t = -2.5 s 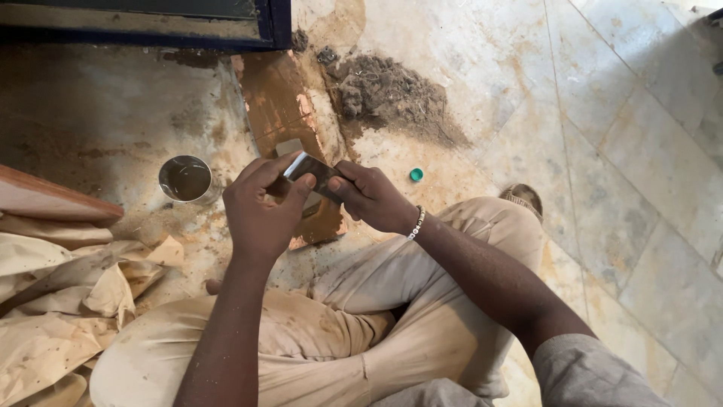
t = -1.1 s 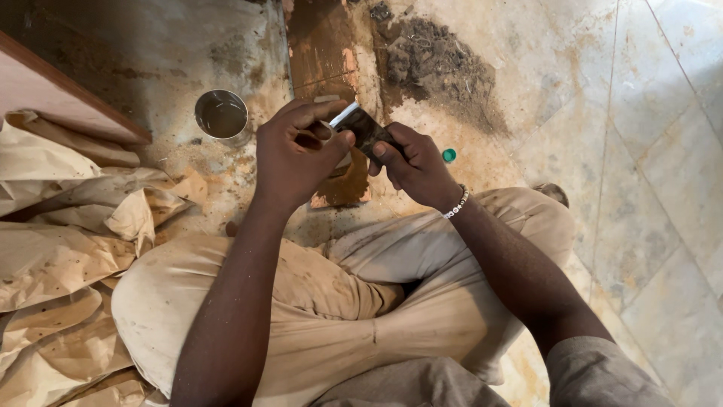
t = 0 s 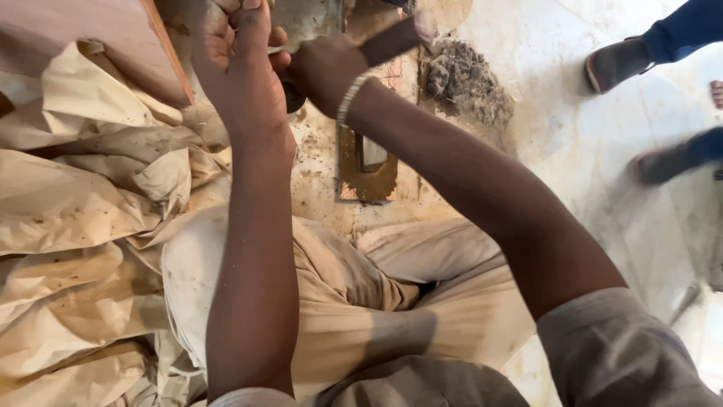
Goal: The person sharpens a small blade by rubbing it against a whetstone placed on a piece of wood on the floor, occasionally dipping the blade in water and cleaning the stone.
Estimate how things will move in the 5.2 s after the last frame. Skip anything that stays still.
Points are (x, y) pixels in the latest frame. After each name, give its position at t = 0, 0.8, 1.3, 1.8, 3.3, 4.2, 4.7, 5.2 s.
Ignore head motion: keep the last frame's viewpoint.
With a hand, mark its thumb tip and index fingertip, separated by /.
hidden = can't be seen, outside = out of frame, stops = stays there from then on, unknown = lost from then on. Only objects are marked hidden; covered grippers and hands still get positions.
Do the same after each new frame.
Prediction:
flat steel chisel with dark wooden handle: (352, 59) (428, 103) (461, 124) (447, 138) (443, 122) (457, 98) (464, 108) (457, 110)
left hand: outside/(255, 13) (300, 28)/(303, 35) (350, 86)/(333, 92) (358, 87)/(351, 64) (388, 188)/(368, 124) (396, 156)/(391, 81) (405, 164)/(390, 103) (399, 168)/(384, 103)
right hand: (293, 70)/(293, 66) (394, 103)/(387, 87) (440, 124)/(439, 107) (407, 128)/(401, 103) (395, 125)/(378, 111) (403, 103)/(391, 77) (410, 115)/(398, 92) (407, 109)/(390, 94)

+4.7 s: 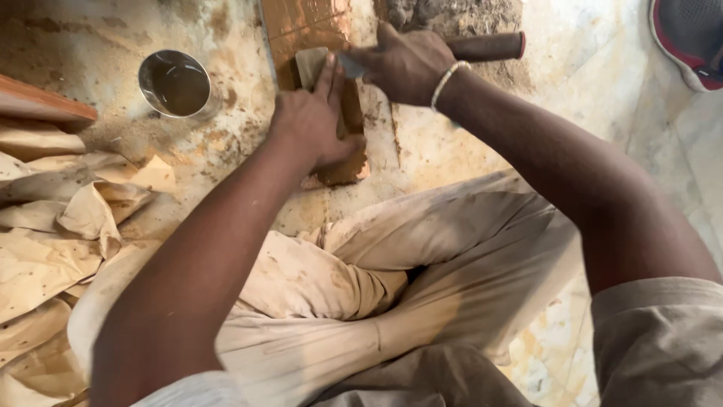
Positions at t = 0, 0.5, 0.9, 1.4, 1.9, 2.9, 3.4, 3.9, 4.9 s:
flat steel chisel with dark wooden handle: (429, 54) (420, 58) (406, 56) (420, 33) (416, 29) (403, 93) (405, 76) (398, 118) (407, 89)
left hand: (363, 143)/(334, 66) (356, 149)/(325, 69) (329, 140)/(316, 61) (356, 142)/(323, 63) (354, 132)/(314, 48) (345, 170)/(328, 98) (341, 163)/(325, 75) (342, 204)/(329, 123) (346, 163)/(333, 93)
right hand: (363, 77)/(340, 50) (357, 69)/(332, 54) (348, 64)/(323, 45) (348, 65)/(331, 41) (344, 56)/(321, 30) (365, 116)/(335, 92) (364, 91)/(329, 76) (364, 132)/(327, 123) (367, 104)/(335, 97)

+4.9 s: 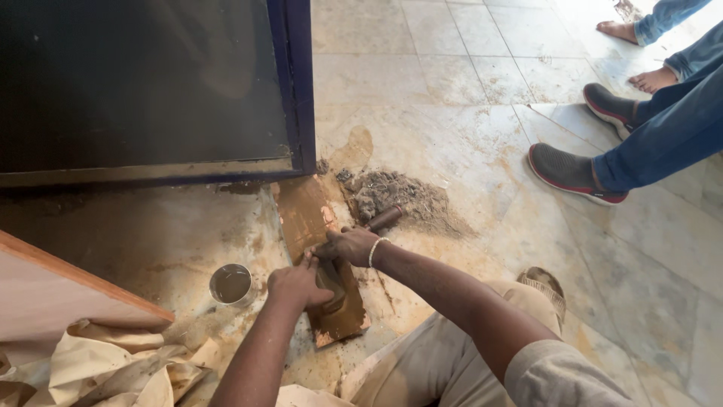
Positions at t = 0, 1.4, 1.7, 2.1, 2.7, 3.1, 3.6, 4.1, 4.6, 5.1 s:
flat steel chisel with dark wooden handle: (359, 233) (359, 220) (350, 202) (367, 242) (357, 235) (347, 209) (360, 267) (364, 293) (353, 307) (345, 300)
left hand: (329, 295)/(312, 251) (340, 302)/(310, 250) (333, 279)/(305, 233) (341, 323)/(316, 269) (333, 315)/(307, 265) (322, 284)/(295, 231) outside outside (327, 401)/(292, 364) (389, 364)/(363, 317)
right hand: (336, 251)/(314, 253) (346, 238)/(315, 243) (342, 222)/(307, 226) (352, 255)/(323, 262) (344, 255)/(314, 257) (322, 223)/(296, 221) (346, 286)/(312, 268) (353, 311)/(319, 279) (342, 326)/(312, 299) (339, 314)/(304, 287)

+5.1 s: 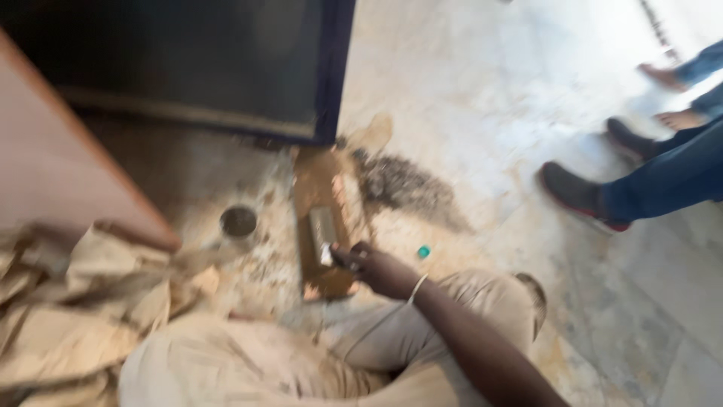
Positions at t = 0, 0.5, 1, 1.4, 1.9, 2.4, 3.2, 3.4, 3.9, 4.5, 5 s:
flat steel chisel with dark wooden handle: (364, 265) (392, 273) (389, 272) (389, 271) (386, 266) (387, 266) (385, 249) (385, 249) (386, 248) (391, 240) (384, 242)
left hand: (395, 305)/(379, 269) (410, 225)/(395, 190) (361, 259)/(349, 244) (357, 239)/(354, 243) (355, 232)/(353, 244) (350, 230)/(349, 239) (352, 221)/(353, 221) (352, 218)/(355, 221) (349, 215)/(355, 222) (360, 226)/(360, 219) (344, 218)/(345, 221)
right hand: (355, 277)/(332, 244) (369, 279)/(347, 250) (377, 275)/(362, 251) (374, 259)/(370, 266) (375, 256)/(368, 261) (374, 259)/(366, 241) (371, 253)/(365, 224) (370, 258)/(365, 223) (367, 262)/(365, 224) (369, 254)/(373, 215) (367, 256)/(370, 212)

